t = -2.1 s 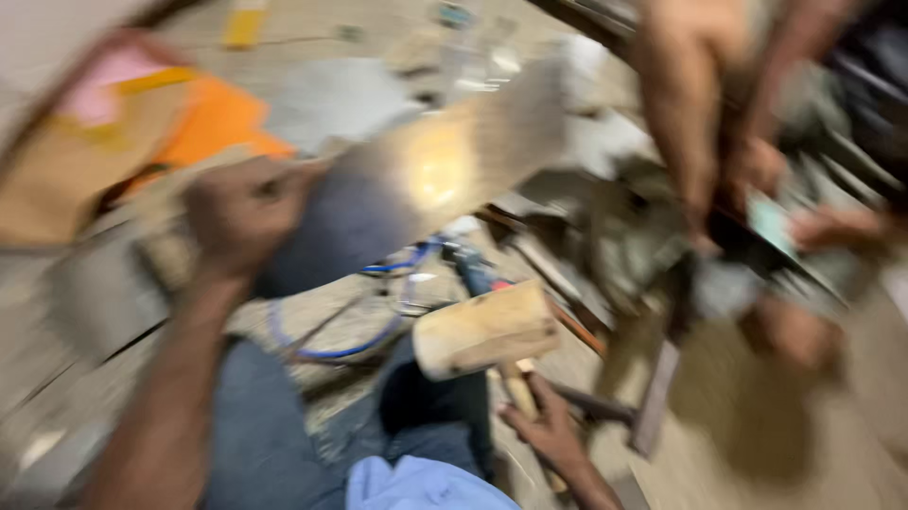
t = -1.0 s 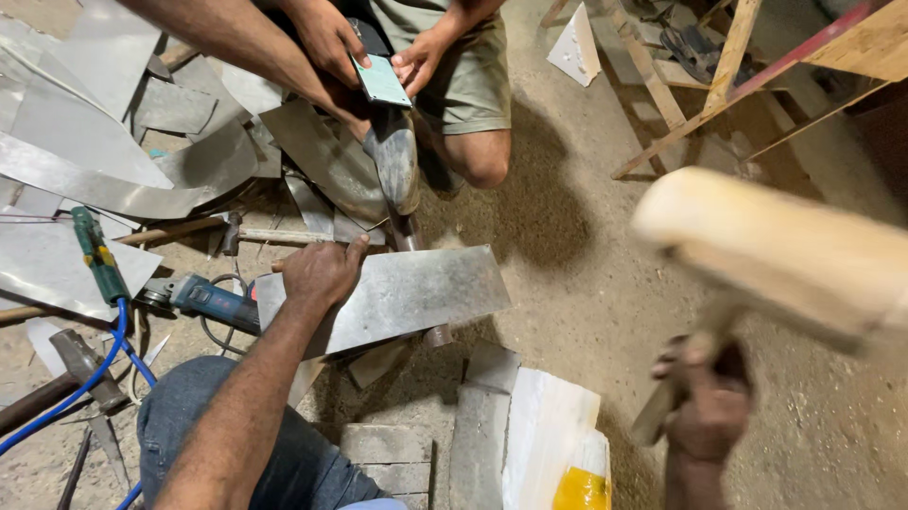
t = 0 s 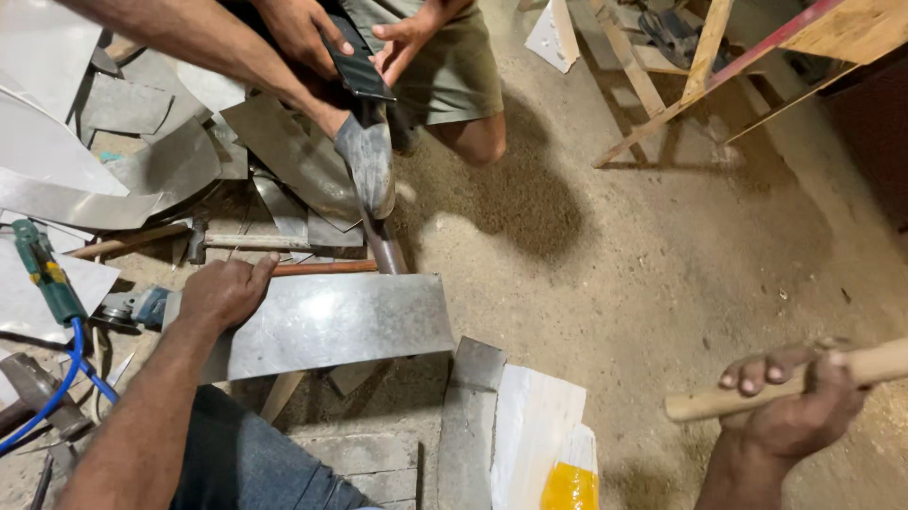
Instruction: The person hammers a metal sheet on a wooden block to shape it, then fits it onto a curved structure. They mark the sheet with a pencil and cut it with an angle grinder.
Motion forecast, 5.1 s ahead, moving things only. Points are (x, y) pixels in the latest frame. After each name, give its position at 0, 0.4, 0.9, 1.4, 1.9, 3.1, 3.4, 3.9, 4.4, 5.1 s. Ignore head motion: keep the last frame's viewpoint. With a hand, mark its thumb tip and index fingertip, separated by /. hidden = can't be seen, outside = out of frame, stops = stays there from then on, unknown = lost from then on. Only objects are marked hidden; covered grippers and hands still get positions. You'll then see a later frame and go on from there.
curved rectangular metal sheet: (315, 323) (298, 302) (295, 316) (293, 308) (301, 299) (278, 309) (275, 321) (266, 321) (273, 323) (312, 309)
light wooden mallet: (887, 361) (518, 279) (804, 264) (720, 258) (568, 305) (515, 272) (622, 238) (531, 261) (513, 294) (490, 278)
left hand: (272, 256)/(247, 289) (252, 234)/(232, 270) (249, 238)/(231, 288) (239, 238)/(226, 280) (246, 235)/(229, 286) (214, 243)/(195, 279) (216, 254)/(192, 289) (212, 262)/(194, 282) (214, 261)/(192, 296) (269, 238)/(251, 282)
right hand: (823, 360)/(812, 350) (499, 348)/(506, 340) (652, 295)/(664, 292) (638, 334)/(646, 324) (529, 389)/(539, 377) (488, 345)/(501, 324) (567, 328)/(582, 315) (506, 351)/(514, 336) (492, 380)/(505, 362) (500, 347)/(506, 331)

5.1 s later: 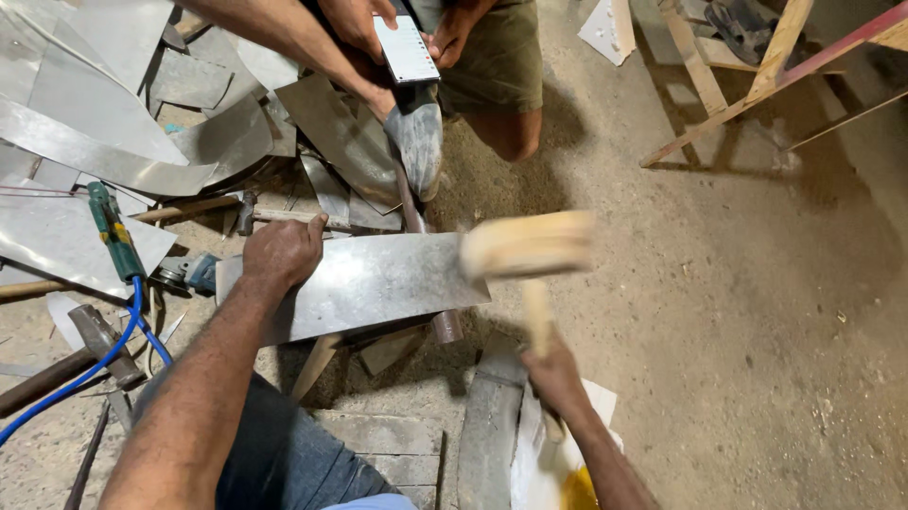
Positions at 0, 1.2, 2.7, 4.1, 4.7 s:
curved rectangular metal sheet: (355, 283) (357, 297) (387, 280) (362, 295) (372, 300)
light wooden mallet: (531, 266) outside (726, 270) (857, 260) (699, 183)
left hand: (320, 211)/(300, 253) (324, 233)/(302, 266) (360, 219)/(343, 245) (314, 241)/(303, 276) (321, 241)/(314, 276)
right hand: (536, 336)/(543, 322) (830, 304)/(884, 310) (657, 349)/(669, 341) (695, 336)/(713, 328) (623, 291)/(634, 280)

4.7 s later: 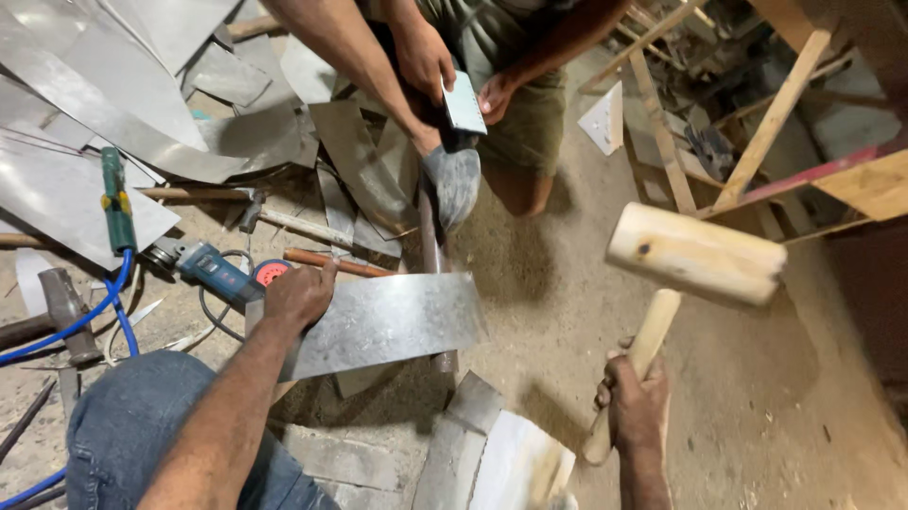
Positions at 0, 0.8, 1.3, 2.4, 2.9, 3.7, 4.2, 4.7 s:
curved rectangular metal sheet: (369, 323) (365, 332) (354, 332) (348, 330) (347, 331) (394, 322) (403, 330) (395, 334)
light wooden mallet: (687, 276) (552, 285) (586, 285) (526, 349) (524, 346) (651, 311) (527, 326) (464, 418)
left hand: (336, 258)/(317, 290) (331, 268)/(312, 308) (316, 266)/(299, 299) (305, 264)/(290, 297) (303, 265)/(288, 300) (402, 247)/(380, 276) (407, 251)/(391, 292) (343, 264)/(333, 307)
right hand: (611, 356)/(621, 348) (527, 365)/(534, 355) (542, 367)/(551, 355) (511, 436)/(519, 422) (524, 424)/(535, 413) (588, 404)/(606, 394) (533, 417)/(538, 401) (437, 461)/(443, 457)

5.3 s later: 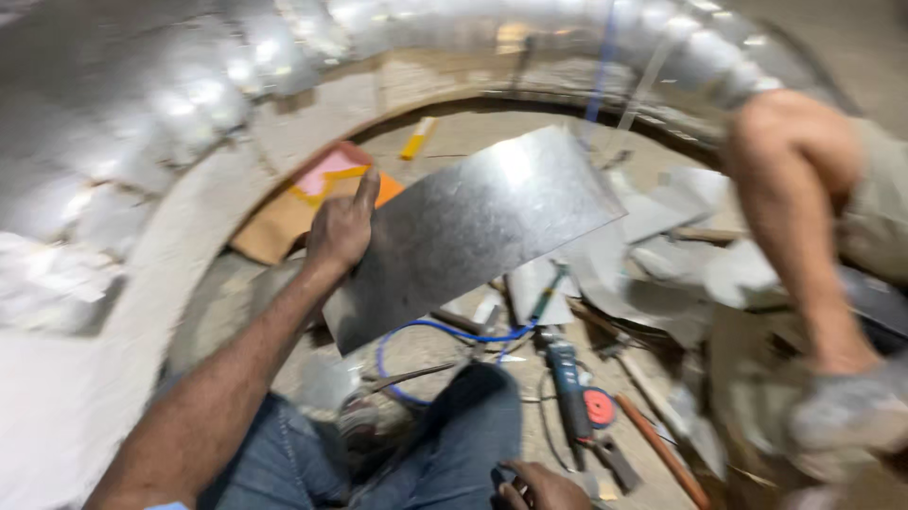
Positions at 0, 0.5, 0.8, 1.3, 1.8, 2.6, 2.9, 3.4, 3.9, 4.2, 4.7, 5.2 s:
curved rectangular metal sheet: (461, 229) outside outside outside outside outside outside outside outside outside outside outside
small marking pencil: (511, 489) hidden hidden hidden (112, 482) (110, 477) (112, 473) (107, 478) (104, 482) (109, 482) stops
left hand: (385, 184)/(386, 179) outside outside outside outside outside outside outside outside outside outside outside
right hand: (503, 486)/(500, 461) (421, 452)/(407, 434) (443, 448)/(437, 428) (364, 486)/(357, 476) (85, 507)/(107, 481) (86, 502)/(98, 479) (85, 502)/(97, 477) (78, 503)/(93, 482) stops

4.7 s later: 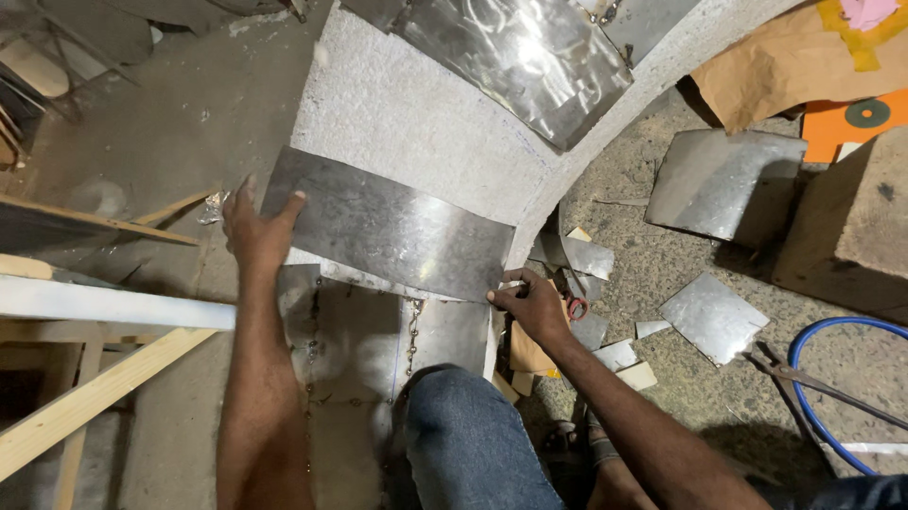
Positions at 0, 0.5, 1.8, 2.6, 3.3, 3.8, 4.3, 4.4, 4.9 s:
curved rectangular metal sheet: (390, 229) (392, 230) (393, 241) (392, 241) (391, 239) (389, 242) (416, 234) (473, 224) outside
small marking pencil: (512, 285) (515, 285) (505, 300) (506, 298) (509, 297) (505, 298) (571, 303) (650, 319) outside
left hand: (303, 199)/(247, 180) (320, 199)/(269, 179) (313, 217)/(265, 188) (321, 222)/(265, 196) (322, 221)/(264, 192) (311, 217)/(262, 192) (295, 149)/(284, 188) (354, 133)/(335, 179) outside
right hand: (491, 296)/(502, 281) (491, 296)/(501, 282) (488, 310)/(498, 296) (487, 310)/(500, 297) (490, 309)/(500, 297) (489, 309)/(499, 299) (544, 311)/(553, 305) (622, 321)/(627, 311) outside

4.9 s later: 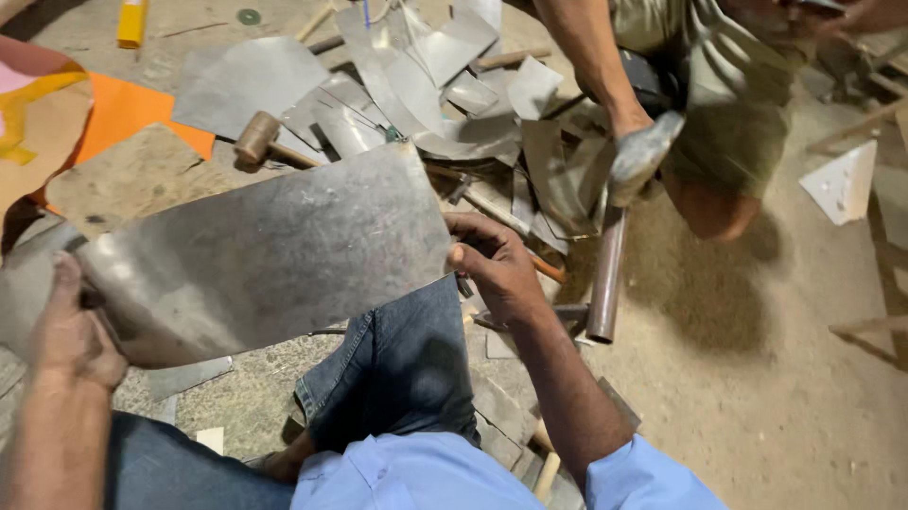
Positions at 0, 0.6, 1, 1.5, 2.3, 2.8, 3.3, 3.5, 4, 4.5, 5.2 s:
curved rectangular metal sheet: (270, 255) (283, 261) (510, 285) (596, 301) (593, 305) (586, 297) (571, 310) (558, 278) (540, 293) (542, 316) (423, 229)
light wooden mallet: (549, 456) (549, 456) (549, 456) (560, 453) (785, 394) (800, 467) outside (709, 396) (632, 452) (582, 444) hidden
small marking pencil: (463, 283) (502, 382) hidden hidden hidden hidden hidden hidden hidden hidden hidden
left hand: (58, 253)/(98, 247) (170, 266)/(191, 283) (417, 204)/(427, 229) (535, 232)/(524, 259) (519, 226)/(509, 253) (518, 232)/(508, 258) (499, 244)/(491, 266) (520, 197)/(502, 232) (477, 229)/(462, 257) (480, 240)/(471, 256) (300, 222)/(288, 262)
right hand: (458, 253)/(444, 234) (492, 380)/(495, 371) (557, 469)/(575, 469) (530, 469)/(524, 482) (697, 425)/(702, 435) (716, 507)/outside outside (654, 434)/(652, 434) (594, 482)/(595, 493) (647, 370)/(640, 369) (546, 262)/(540, 283)

